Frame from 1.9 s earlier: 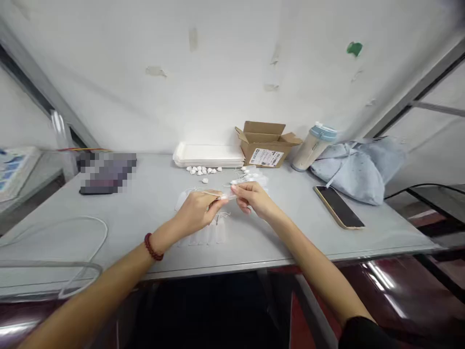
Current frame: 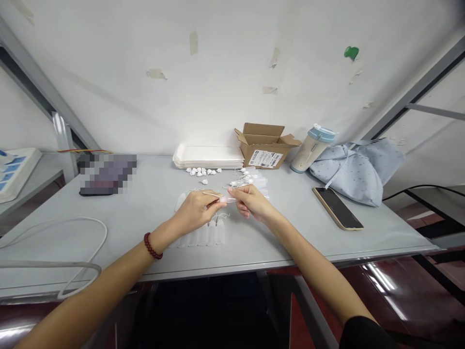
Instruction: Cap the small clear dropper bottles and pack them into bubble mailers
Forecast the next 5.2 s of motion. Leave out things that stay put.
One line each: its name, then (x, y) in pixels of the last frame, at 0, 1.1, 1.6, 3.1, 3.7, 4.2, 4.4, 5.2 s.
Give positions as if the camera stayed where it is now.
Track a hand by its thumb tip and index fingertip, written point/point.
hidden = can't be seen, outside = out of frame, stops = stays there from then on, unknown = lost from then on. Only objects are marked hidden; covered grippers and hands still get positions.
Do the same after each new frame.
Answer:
clear dropper bottle: (230, 200) (229, 196) (259, 164) (258, 174) stops
clear dropper bottle: (220, 232) (220, 232) (220, 232) (220, 232) (224, 233) (231, 216) (230, 208) (223, 209)
white bottle cap: (222, 199) (221, 196) (250, 163) hidden hidden hidden hidden hidden
white bottle cap: (204, 181) (204, 181) (204, 181) (191, 181) (191, 178) (191, 176) (204, 190) (214, 194)
left hand: (226, 202)/(216, 213) (225, 199)/(219, 206) (197, 176)/(203, 180) (189, 184)/(196, 183) (181, 184)/(182, 183) (196, 178)/(194, 175) (210, 190)/(209, 189) (218, 197)/(219, 196)
right hand: (226, 189)/(241, 202) (228, 187)/(231, 197) (265, 164)/(261, 162) (227, 217)/(228, 218) (224, 232)/(221, 237) (229, 216)/(228, 218) (227, 208)/(231, 207) (225, 213)/(224, 214)

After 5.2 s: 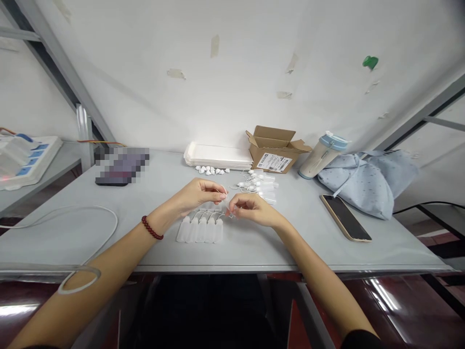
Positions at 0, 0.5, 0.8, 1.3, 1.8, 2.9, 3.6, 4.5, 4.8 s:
clear dropper bottle: (232, 208) (233, 203) (232, 199) (234, 196) (234, 196) (237, 195) stops
left hand: (227, 197)/(227, 196) (226, 197)/(224, 199) (229, 197)/(226, 194) (232, 191)/(228, 201) (232, 194)/(228, 204) (233, 198)/(229, 203) (231, 187)/(225, 202) (232, 198)/(222, 209) (233, 190)/(225, 208)
right hand: (233, 213)/(231, 214) (237, 204)/(233, 209) (236, 200)/(234, 203) (238, 195)/(238, 196) (239, 192)/(239, 193) (240, 187)/(241, 192) (235, 194)/(234, 190) (238, 190)/(236, 193) (237, 193)/(233, 191)

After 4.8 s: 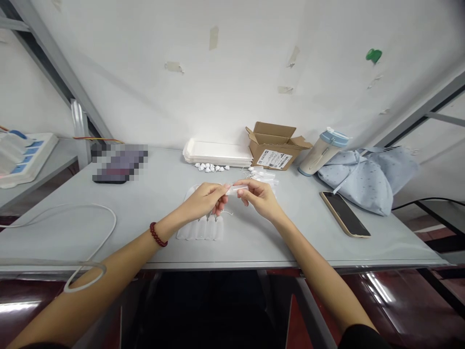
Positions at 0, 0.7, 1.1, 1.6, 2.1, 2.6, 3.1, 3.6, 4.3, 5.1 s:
clear dropper bottle: (238, 189) (241, 193) (249, 176) (267, 170) stops
clear dropper bottle: (219, 229) (219, 229) (219, 229) (219, 229) (219, 229) (219, 229) (220, 229) (231, 214) (228, 199) (234, 196)
white bottle cap: (228, 191) (233, 195) (241, 174) (259, 168) (257, 170) hidden hidden hidden hidden hidden
white bottle cap: hidden hidden hidden hidden hidden (197, 175) (196, 174) (210, 177) (227, 185) (226, 182)
left hand: (233, 187)/(225, 205) (235, 198)/(221, 210) (219, 180)/(219, 183) (207, 172)/(213, 172) (204, 171)/(210, 174) (196, 178)/(201, 177) (194, 179)/(199, 175) (214, 180)/(213, 176) (228, 187)/(227, 182) (227, 184)/(230, 181)
right hand: (237, 190)/(233, 188) (241, 181)/(240, 196) (257, 168)/(251, 182) (268, 167)/(267, 164) (273, 169)/(268, 164) (230, 222)/(223, 223) (224, 232)/(215, 232) (230, 214)/(226, 217) (231, 209)/(228, 212) (237, 195)/(241, 194)

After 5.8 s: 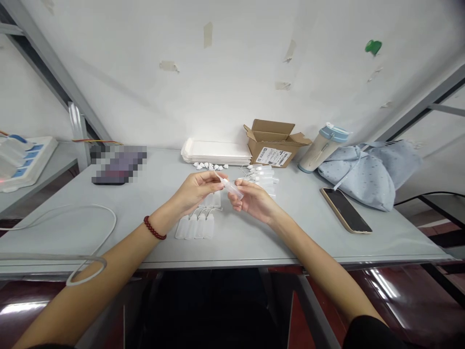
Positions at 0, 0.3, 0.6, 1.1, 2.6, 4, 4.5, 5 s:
white bottle cap: (224, 180) (227, 186) stops
left hand: (225, 185)/(227, 177) (228, 183)/(228, 186) (233, 187)/(228, 193) (232, 192)/(229, 190) (233, 195)/(230, 193) (232, 185)/(226, 202) (232, 190)/(226, 203) (233, 192)/(228, 200)

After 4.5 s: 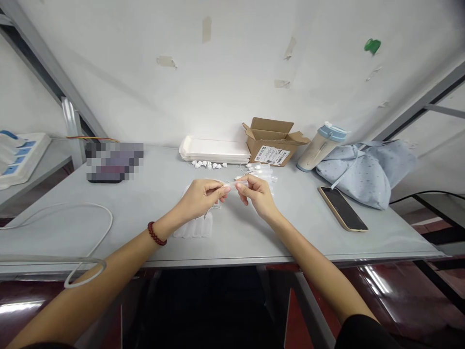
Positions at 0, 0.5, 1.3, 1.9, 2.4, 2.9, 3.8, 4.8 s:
clear dropper bottle: (235, 185) (235, 185) (262, 163) stops
clear dropper bottle: hidden hidden (215, 197) (215, 197) (217, 197) (217, 197) (223, 194) (232, 191)
white bottle cap: (227, 187) (228, 187) (255, 161) hidden hidden hidden hidden hidden
white bottle cap: hidden hidden (198, 165) (195, 170) (197, 170) (199, 171) (220, 179) (219, 181)
left hand: (231, 189)/(225, 201) (231, 191)/(227, 198) (194, 168)/(202, 165) (192, 171)/(198, 172) (189, 175)/(192, 171) (202, 176)/(201, 172) (220, 181)/(222, 175) (221, 182)/(220, 177)
right hand: (235, 183)/(237, 188) (236, 181)/(236, 189) (263, 163)/(260, 158) (249, 174)/(244, 168) (222, 198)/(213, 197) (220, 200)/(217, 204) (226, 200)/(220, 204) (232, 185)/(231, 188)

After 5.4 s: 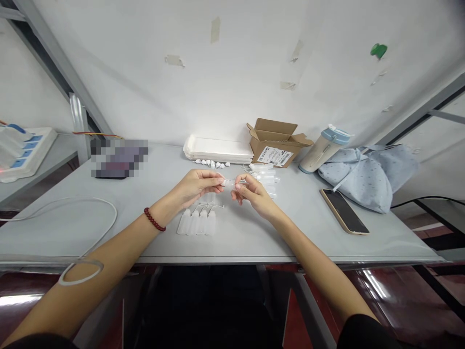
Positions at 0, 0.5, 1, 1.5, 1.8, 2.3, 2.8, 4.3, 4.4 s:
white bottle cap: (224, 181) (225, 183) (227, 184) (227, 184) (227, 185) (228, 186) (231, 186) stops
left hand: (226, 181)/(225, 181) (228, 186)/(226, 181) (230, 182)/(227, 192) (233, 186)/(230, 191) (232, 184)/(225, 197) (234, 183)/(227, 198) (236, 191)/(231, 193) (238, 190)/(230, 205) (237, 192)/(228, 206)
right hand: (235, 185)/(237, 186) (237, 181)/(239, 185) (238, 181)/(239, 185) stops

